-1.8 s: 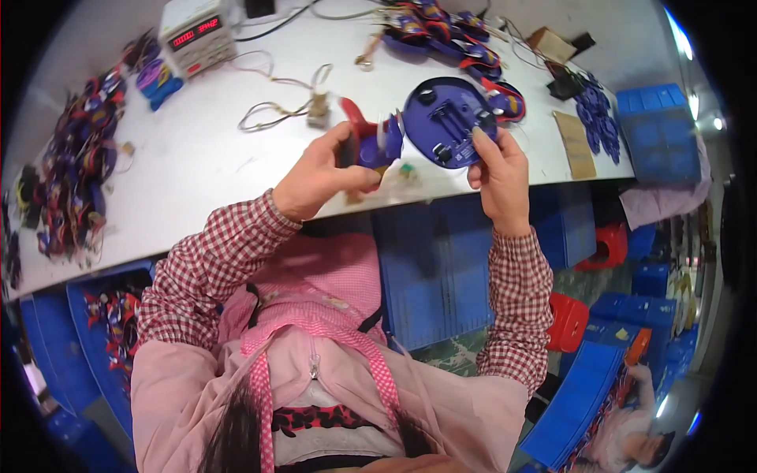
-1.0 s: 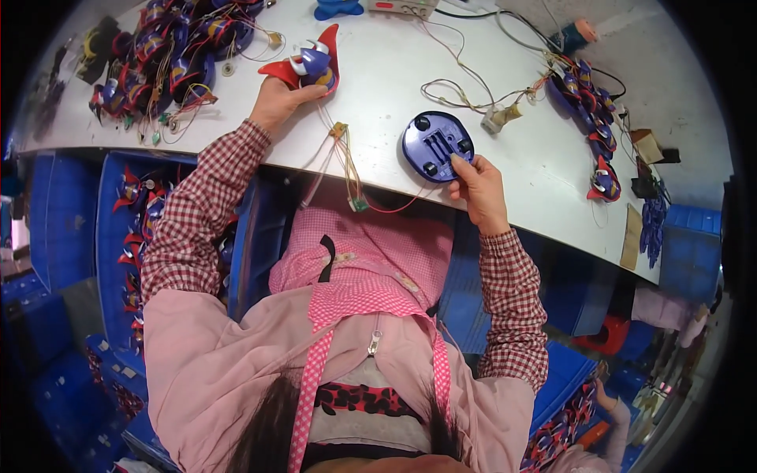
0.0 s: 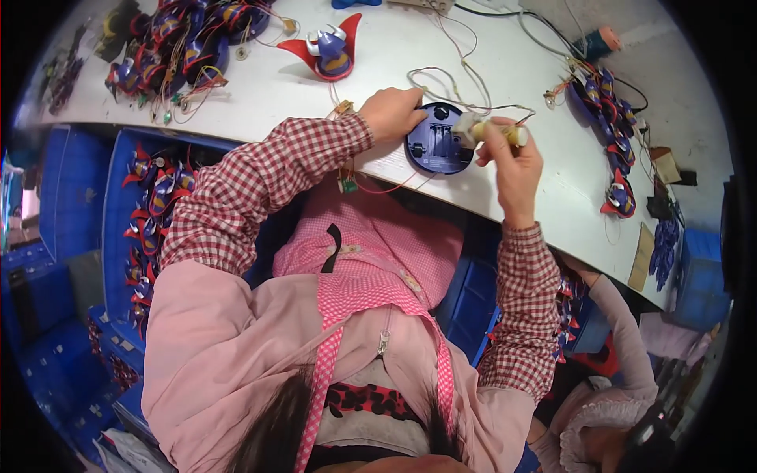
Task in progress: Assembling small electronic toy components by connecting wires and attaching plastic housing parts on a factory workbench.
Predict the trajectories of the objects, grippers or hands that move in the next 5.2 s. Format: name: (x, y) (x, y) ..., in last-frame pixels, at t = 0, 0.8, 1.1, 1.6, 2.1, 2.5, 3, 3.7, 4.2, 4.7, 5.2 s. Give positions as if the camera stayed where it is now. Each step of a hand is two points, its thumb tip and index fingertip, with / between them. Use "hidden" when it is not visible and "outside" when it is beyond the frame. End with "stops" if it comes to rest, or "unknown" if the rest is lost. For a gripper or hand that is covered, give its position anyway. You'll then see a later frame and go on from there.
round purple toy base: (440, 138) (442, 137) (440, 139) (439, 138) (423, 137) stops
wire harness with small circuit boards: (347, 181) (347, 181) (347, 181) (347, 181) (347, 181) (353, 176) (361, 176) (362, 176) (356, 176) (353, 176) (338, 178)
wired test plug with tan handle: (487, 131) (451, 145) (448, 145) (447, 142) (443, 137) stops
left hand: (426, 116)/(415, 108) (428, 109)/(426, 105) (429, 108)/(426, 104) (425, 107)/(427, 103) (381, 115)/(378, 105) (347, 186)/(352, 176) (350, 185)/(354, 180) (351, 183)/(353, 180) (350, 184)/(357, 171) (346, 184)/(352, 174) (326, 181)/(332, 170)
right hand: (491, 129)/(489, 124) (446, 150)/(455, 135) (446, 146)/(453, 138) (445, 143)/(452, 133) (446, 144)/(465, 131) (353, 201)/(348, 183) (355, 94)/(374, 91) (359, 91)/(374, 96) (358, 98)/(374, 101) (372, 95)/(377, 108) (370, 107)/(373, 118)

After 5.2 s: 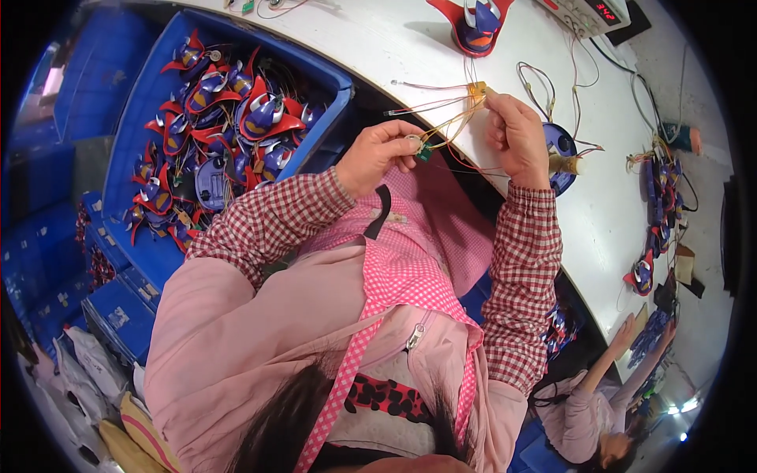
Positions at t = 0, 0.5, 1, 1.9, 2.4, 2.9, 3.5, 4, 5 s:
purple horned toy head with red collar: (478, 26) (478, 26) (478, 26) (478, 26) (478, 26) (478, 26) (478, 26) (478, 26) (500, 40)
wire harness with small circuit boards: (428, 145) (433, 155) (437, 159) (440, 151) (443, 159) (443, 146) (443, 146) (443, 146) (483, 145)
wired test plug with tan handle: (564, 164) (564, 164) (564, 164) (564, 164) (564, 164) (564, 164) (560, 171) (599, 183) (610, 187)
left hand: (414, 143)/(423, 134) (416, 147)/(429, 143) (422, 147)/(437, 145) (446, 153)/(434, 145) (446, 159)/(436, 152) (431, 166)/(426, 135) (534, 185)/(554, 123) (469, 99)/(448, 54) (515, 63)/(504, 39)
right hand: (492, 91)/(489, 103) (446, 171)/(458, 158) (441, 173)/(446, 154) (463, 179)/(467, 164) (453, 176)/(458, 166) (483, 187)/(499, 175) (545, 158)/(557, 157) (607, 175)/(608, 176) (513, 138)/(506, 128)

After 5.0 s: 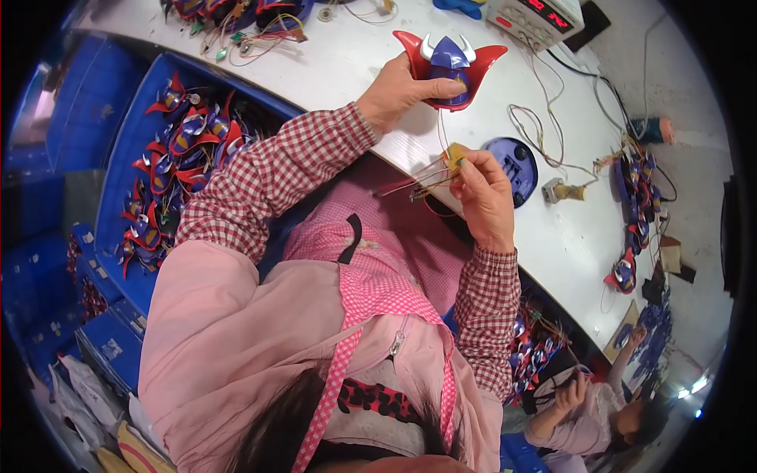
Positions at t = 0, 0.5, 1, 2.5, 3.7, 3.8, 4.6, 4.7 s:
purple horned toy head with red collar: (448, 71) (511, 144) (529, 156) hidden hidden hidden hidden hidden
wire harness with small circuit boards: (440, 174) (499, 219) (496, 225) hidden hidden hidden hidden hidden
purple horned toy head with red collar: hidden hidden hidden hidden hidden hidden (710, 197) (698, 185)
round purple toy base: hidden hidden hidden hidden hidden hidden (646, 250) (650, 273)
left hand: (462, 92)/(455, 68) (512, 165)/(510, 134) (519, 187)/(499, 138) (148, 264)/(149, 269) (637, 209)/(642, 187) (633, 208)/(636, 186) (720, 232)/(718, 205) unknown
right hand: (468, 163)/(461, 155) (536, 170)/(539, 159) (533, 179)/(542, 161) (584, 193)/(586, 181) (633, 208)/(623, 208) (633, 207)/(624, 207) (627, 256)/(624, 252) (631, 277)/(627, 270)

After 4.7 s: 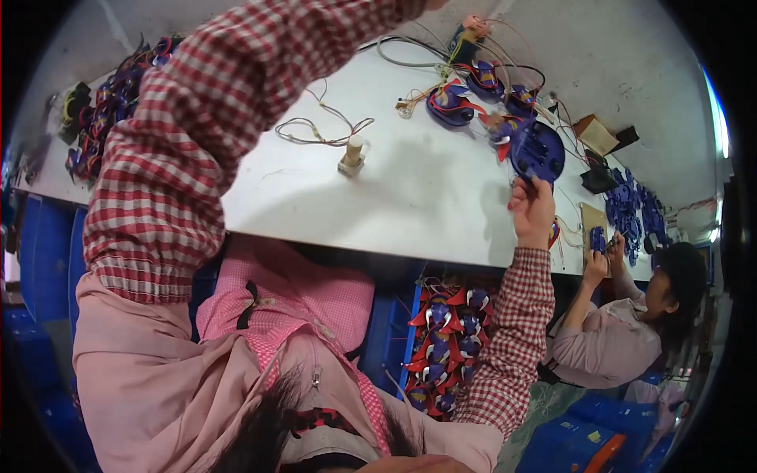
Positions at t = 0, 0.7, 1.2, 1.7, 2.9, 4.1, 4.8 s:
wired test plug with tan handle: (352, 156) (352, 156) (352, 156) (350, 149) (312, 197) stops
purple horned toy head with red collar: (469, 12) (203, 138) (209, 132) (199, 143) stops
round purple toy base: (537, 153) (327, 226) (328, 200) (299, 197) stops
wire harness with small circuit boards: (471, 38) (221, 203) (184, 185) (184, 185) (184, 185) (202, 186) (212, 188)
left hand: outside (206, 165)/(204, 129) (223, 151)/(197, 133) (271, 183)/(268, 167) (229, 242)/(224, 224) (200, 193)/(195, 185) (228, 253)/(225, 247)
right hand: (533, 178)/(524, 175) (361, 215)/(359, 227) (359, 183)/(366, 194) (352, 143)/(359, 141) (328, 203)/(334, 194) (257, 184)/(265, 181) (253, 184)/(259, 180)

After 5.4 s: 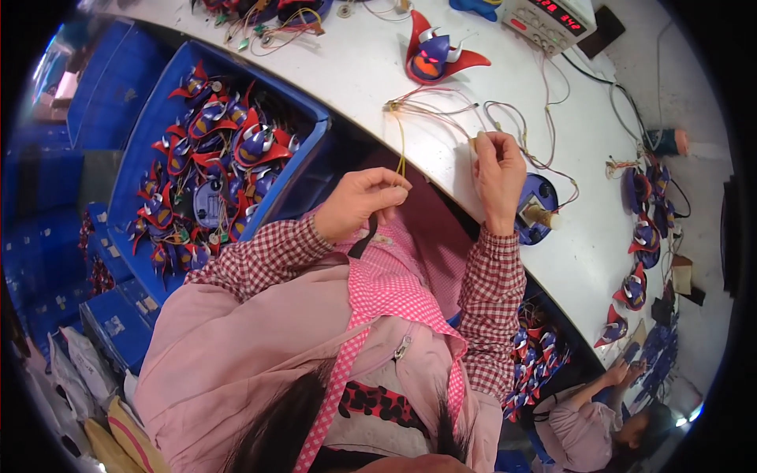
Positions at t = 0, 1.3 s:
wire harness with small circuit boards: (434, 116) (450, 130)
left hand: (403, 194)/(407, 192) (438, 149)/(435, 161)
right hand: (481, 139)/(480, 142) (455, 170)/(459, 162)

